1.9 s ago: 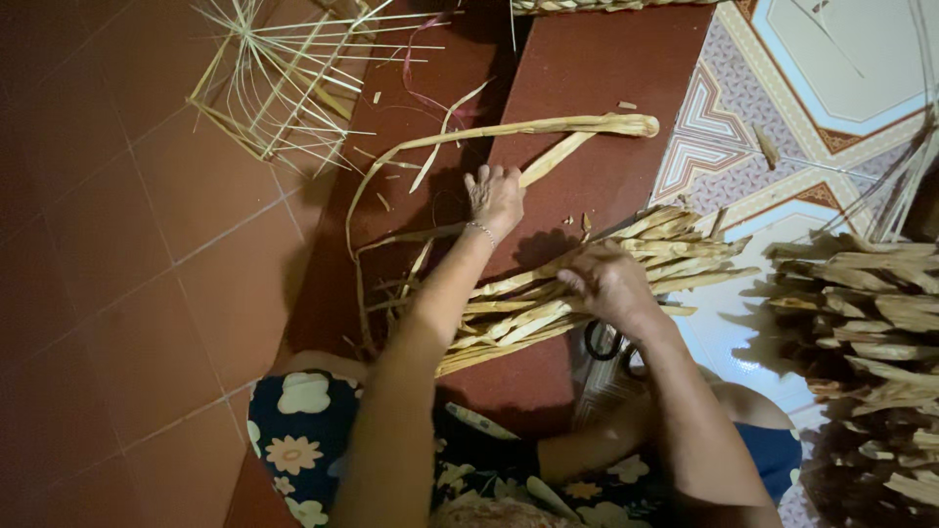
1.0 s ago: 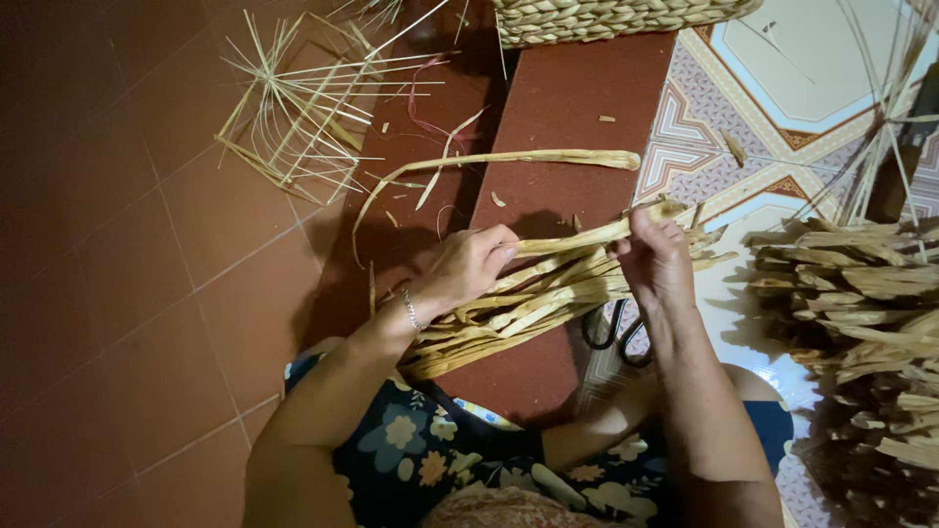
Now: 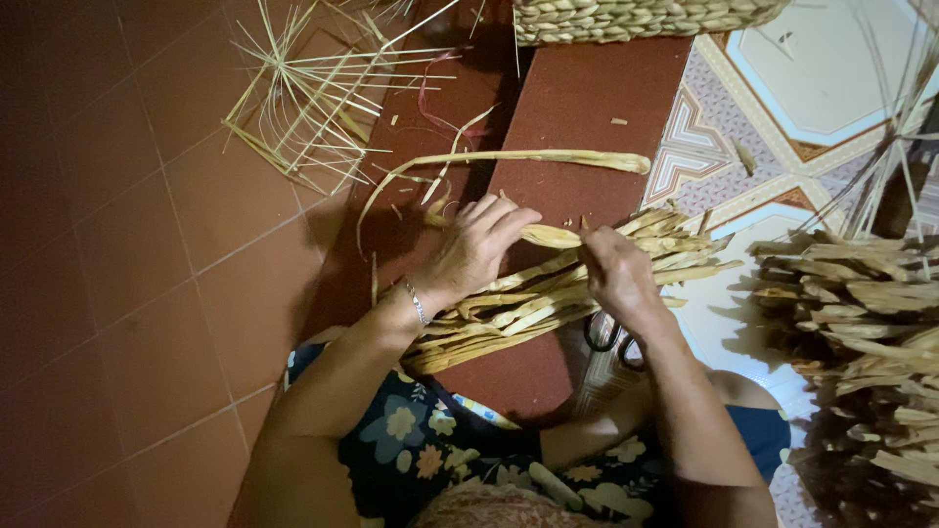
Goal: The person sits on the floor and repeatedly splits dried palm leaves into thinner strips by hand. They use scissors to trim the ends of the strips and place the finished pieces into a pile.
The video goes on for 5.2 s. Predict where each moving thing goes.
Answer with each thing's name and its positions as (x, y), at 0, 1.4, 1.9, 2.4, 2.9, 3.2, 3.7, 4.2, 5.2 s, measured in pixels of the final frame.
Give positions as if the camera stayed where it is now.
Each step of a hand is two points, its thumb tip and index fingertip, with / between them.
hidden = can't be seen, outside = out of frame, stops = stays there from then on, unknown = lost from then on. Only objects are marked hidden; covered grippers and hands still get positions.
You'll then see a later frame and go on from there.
flat dried palm leaf strip: (534, 235) (516, 236) (527, 269) (539, 273) (520, 246) (520, 241) (520, 254) (510, 252) hidden
left hand: (510, 230)/(526, 213) (517, 246)/(518, 224) (538, 282)/(531, 275) (547, 274)/(550, 262) (520, 265)/(525, 237) (504, 247)/(512, 241) (507, 250)/(510, 244) (488, 248)/(488, 253) (489, 174)/(489, 141)
right hand: (591, 257)/(582, 247) (556, 264)/(559, 259) (571, 264)/(570, 258) (566, 276)/(561, 263) (610, 239)/(604, 236) (642, 244)/(647, 208) (587, 261)/(597, 254) (627, 264)/(650, 251) (606, 226)/(612, 217)

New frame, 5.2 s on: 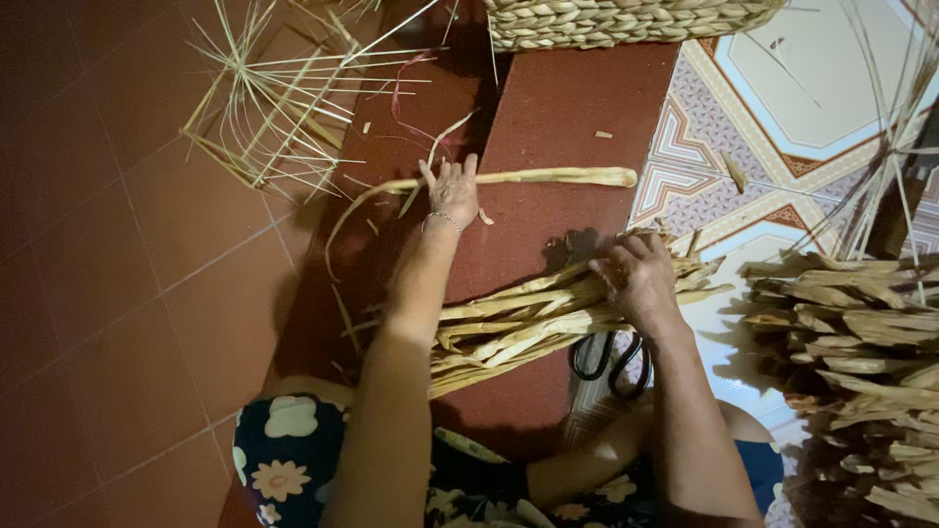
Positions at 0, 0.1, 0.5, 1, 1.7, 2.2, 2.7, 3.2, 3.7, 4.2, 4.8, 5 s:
long curved dried palm leaf strip: (458, 180) (462, 181) (516, 276) (516, 309) hidden hidden hidden hidden hidden hidden hidden hidden
bundle of dried palm leaf strips: (531, 315) (531, 315) (531, 315) (531, 315) (520, 309) (526, 311) (510, 275) (463, 270) (671, 97) outside outside outside
left hand: (474, 191)/(474, 156) (478, 185)/(480, 183) (513, 272)/(516, 279) (516, 301)/(519, 308) (517, 352)/(513, 284) (520, 362)/(522, 295) (507, 329)/(501, 292) (461, 332)/(480, 302) (773, 368)/(770, 357) outside (845, 351)/(864, 317) (806, 290)/(821, 260)
right hand: (598, 261)/(604, 252) (598, 258)/(608, 252) (656, 231)/(647, 222) (684, 247)/(682, 261) (744, 277)/(743, 281) (597, 379)/(628, 375) (596, 367)/(621, 354) (516, 401)/(547, 362) (728, 351)/(782, 299) outside outside outside

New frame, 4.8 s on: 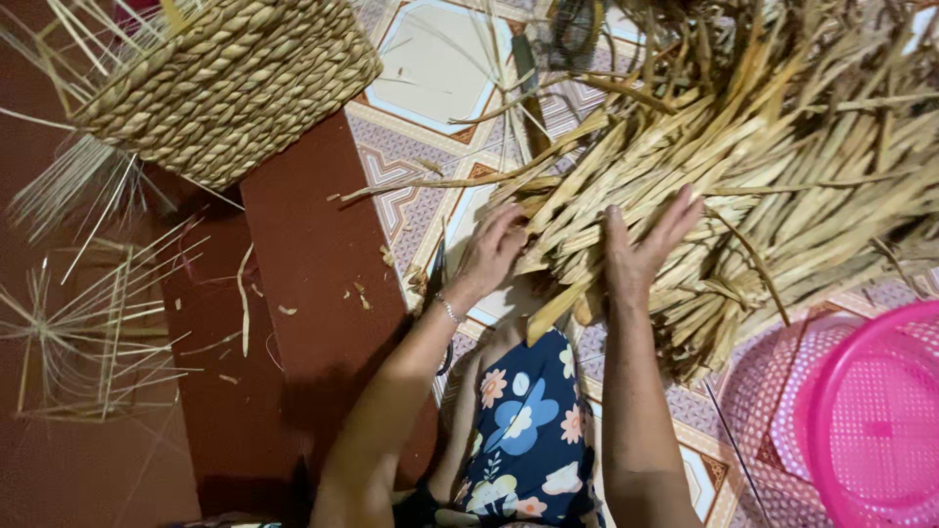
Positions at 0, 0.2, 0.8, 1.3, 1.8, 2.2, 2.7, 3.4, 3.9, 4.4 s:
bundle of dried palm leaf strips: (682, 158) (647, 173) stops
black-handled scissors: (437, 293) (437, 293) (437, 293) (437, 293) (437, 293) (437, 293) (437, 293) (437, 293) (444, 327) (458, 284)
partly woven basket: (227, 88) (227, 88) (227, 88) (227, 88) (227, 88) (227, 88) (233, 143) (206, 184) (175, 288) (300, 277)
thin brownish dried palm leaf strip: (506, 175) (506, 175) (526, 132) (598, 101) hidden hidden hidden hidden hidden hidden
left hand: (517, 237)/(513, 210) (491, 216)/(485, 193) (438, 190)/(440, 199) (671, 104)/(668, 136) (567, 241)/(557, 198) (527, 253)/(517, 230) (184, 186)/(160, 188) (130, 180)/(144, 176) (94, 326)/(122, 310) (159, 375)/(185, 378)
right hand: (613, 213)/(691, 190) (613, 204)/(680, 175) (606, 209)/(662, 180) (598, 212)/(658, 187) (600, 209)/(645, 185) (588, 206)/(626, 177) (641, 230)/(665, 199) (436, 339)/(439, 309) (428, 348)/(440, 327) (456, 299)/(466, 290)

